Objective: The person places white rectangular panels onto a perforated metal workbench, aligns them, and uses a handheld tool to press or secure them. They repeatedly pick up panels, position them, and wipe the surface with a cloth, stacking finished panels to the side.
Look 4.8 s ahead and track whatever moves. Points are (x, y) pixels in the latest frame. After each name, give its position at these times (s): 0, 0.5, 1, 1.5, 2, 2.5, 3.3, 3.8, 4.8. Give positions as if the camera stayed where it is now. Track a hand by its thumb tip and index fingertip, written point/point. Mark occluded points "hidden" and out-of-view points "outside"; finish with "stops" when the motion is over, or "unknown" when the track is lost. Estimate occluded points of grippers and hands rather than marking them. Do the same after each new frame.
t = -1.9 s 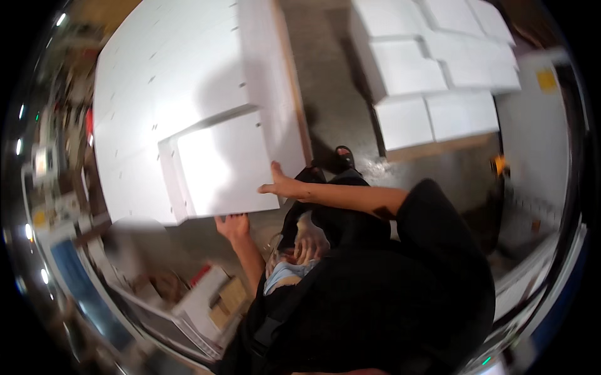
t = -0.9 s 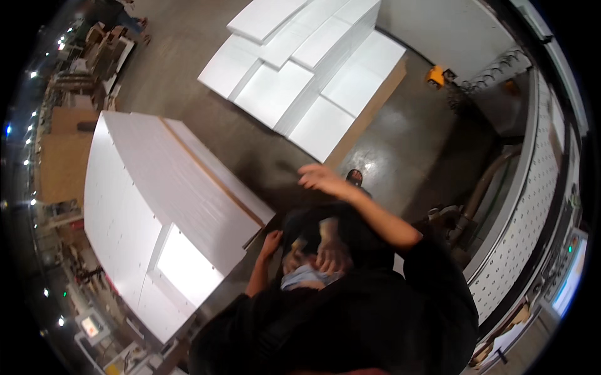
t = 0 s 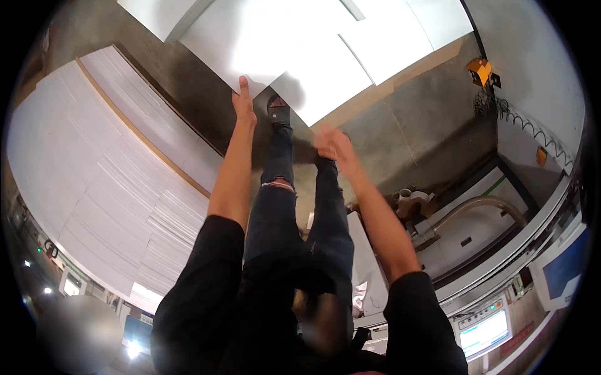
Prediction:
stack of plain white panels: (252, 39) (261, 48) (258, 85) (247, 137) (389, 215) (458, 283) (497, 268) (506, 264) (512, 271)
left hand: (242, 76)/(243, 76) (255, 95)/(252, 93) (212, 130)/(213, 124) (188, 157)/(198, 154) (304, 196)/(297, 177) (486, 250)/(480, 230) (517, 252)/(517, 232) (526, 251)/(528, 238) unknown
right hand: (327, 129)/(320, 125) (323, 41)/(326, 56) (318, 96)/(343, 100) (282, 118)/(296, 125) (413, 235)/(398, 217) (425, 308)/(423, 298) (463, 287)/(448, 279) (471, 280)/(466, 275) unknown

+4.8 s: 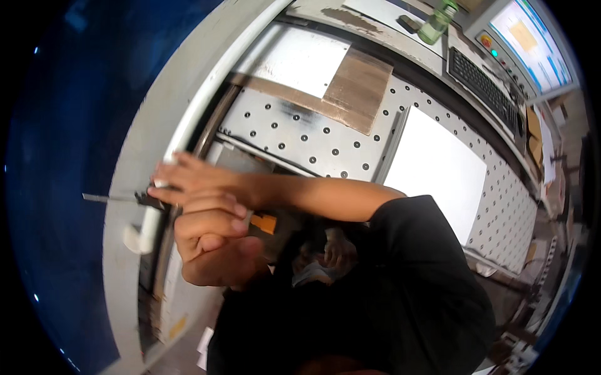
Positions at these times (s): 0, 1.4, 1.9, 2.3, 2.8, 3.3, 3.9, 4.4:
white panel with drilled holes: (296, 59) (308, 105) (316, 109) (312, 111) (312, 111) (312, 111) (307, 106) (309, 106)
black air blow gun: (146, 200) (384, 184) (377, 163) (233, 147) (297, 113) (264, 153) (160, 205) hidden
left hand: (249, 250)/(244, 248) (325, 154)/(323, 135) (376, 204)/(364, 160) (237, 148)/(241, 154) (292, 109)/(293, 126) (282, 161)/(259, 143) (184, 205)/(147, 206) (257, 112)/(242, 102)
right hand: (185, 210)/(154, 193) (377, 192)/(380, 189) (353, 166)/(367, 156) (410, 165)/(413, 155) (422, 159)/(409, 167) (400, 159)/(394, 164) (326, 179)/(341, 151) (313, 167)/(338, 148)

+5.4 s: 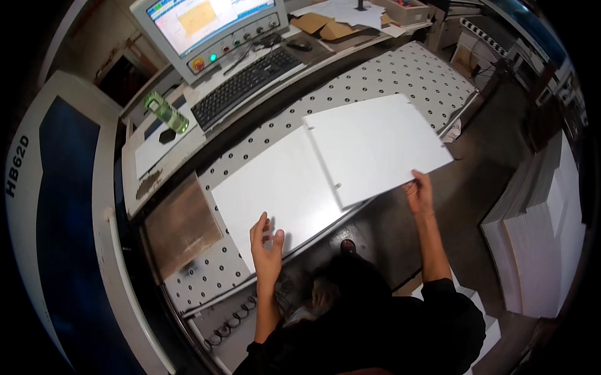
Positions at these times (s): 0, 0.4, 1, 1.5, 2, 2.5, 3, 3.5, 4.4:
white panel with drilled holes: (377, 145) (382, 134) (371, 131) stops
white rectangular panel: (277, 195) (277, 195) (256, 212) (216, 239) (176, 252) (158, 247) (151, 247) stops
brown wood-grain board: (180, 225) (180, 225) (177, 235) (164, 246) (159, 245) (159, 245) (159, 245) (159, 245) (167, 232)
left hand: (281, 230)/(264, 213) (276, 244)/(262, 230) (202, 250)/(183, 257) (189, 262)/(171, 267) (173, 270)/(162, 273) (182, 252)/(166, 253) (166, 259)/(153, 260) (167, 262)/(157, 275) (169, 267)/(167, 275)
right hand: (416, 172)/(413, 161) (417, 144)/(412, 143) (335, 179)/(343, 155) (305, 202)/(310, 181) (206, 245)/(205, 229) (243, 289)/(221, 269) (242, 293)/(222, 273) (214, 275)/(198, 251) (186, 276)/(174, 257)

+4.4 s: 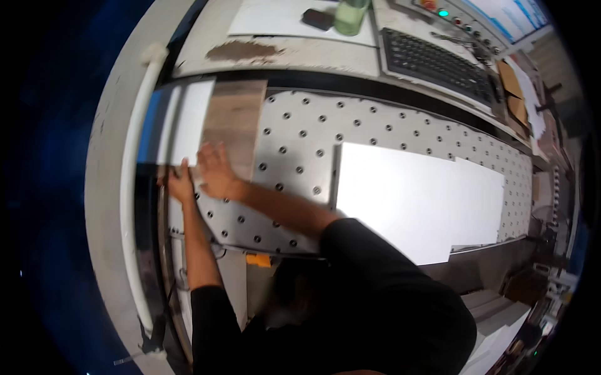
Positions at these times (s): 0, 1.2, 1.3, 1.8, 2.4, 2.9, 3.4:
stack of plain white panels: (399, 199) (399, 199) (399, 199) (399, 199) (384, 186) (390, 198) (386, 194)
white rectangular panel: (177, 122) (179, 122) (180, 120) (181, 125) (177, 141) (177, 141) hidden
brown wood-grain board: (225, 129) (225, 128) (226, 127) (228, 148) stops
left hand: (186, 159)/(174, 163) (187, 154)/(168, 158) (188, 152)/(169, 156) (188, 146)/(176, 150) (272, 202)/(259, 180) (314, 217)/(301, 192) (317, 219)/(305, 197)
right hand: (204, 186)/(202, 154) (202, 183)/(201, 150) (202, 181)/(202, 148) (363, 205)/(363, 188) (437, 230)/(435, 227) (429, 238)/(428, 232) (439, 203)/(453, 192)

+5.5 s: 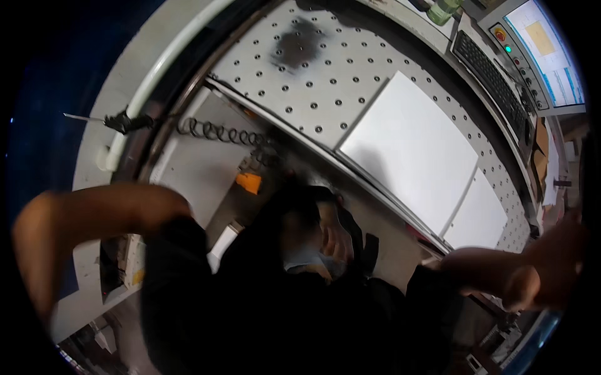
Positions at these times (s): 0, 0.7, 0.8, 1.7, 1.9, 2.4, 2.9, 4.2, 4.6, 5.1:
white rectangular panel: (268, 5) (268, 5) (268, 5) (268, 5) (268, 5) (268, 5) (292, 17) (293, 56) (301, 56) (341, 80)
black air blow gun: (127, 122) (281, 145) (308, 185) (329, 176) (337, 164) (393, 141) (373, 146) (129, 106) stops

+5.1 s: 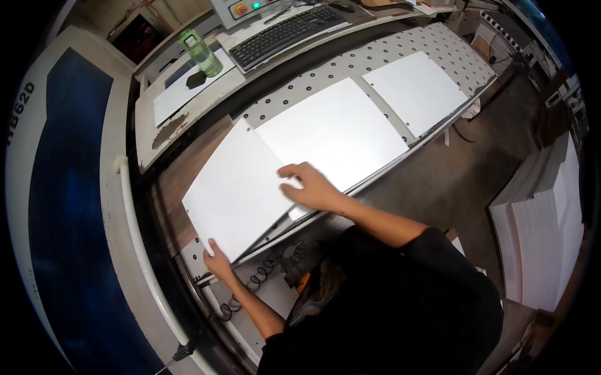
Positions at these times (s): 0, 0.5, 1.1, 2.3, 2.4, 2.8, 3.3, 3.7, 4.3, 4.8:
white rectangular panel: (239, 190) (374, 116) (420, 86) (414, 87) stops
white rectangular panel: hidden hidden (330, 138) (319, 144) (316, 146) (263, 168) (188, 204) (176, 196) (173, 200) (169, 202)
brown wood-grain board: (188, 169) (188, 169) (188, 169) (192, 193) (187, 197) (180, 202) (179, 193) stops
left hand: (210, 239)/(209, 246) (339, 180)/(313, 164) (310, 184)/(291, 173) (213, 212)/(189, 217) (207, 217)/(185, 221) (199, 220)/(180, 223) (213, 214)/(195, 212) (201, 203)/(183, 203) (182, 218)/(166, 216) (185, 219)/(171, 235)
right hand: (284, 187)/(283, 172) (374, 162)/(378, 142) (401, 128)/(400, 109) (382, 125)/(387, 107) (381, 127)/(386, 108) (328, 145)/(332, 126) (247, 235)/(236, 217) (261, 244)/(246, 228) (262, 247)/(247, 230) (238, 220)/(225, 195)

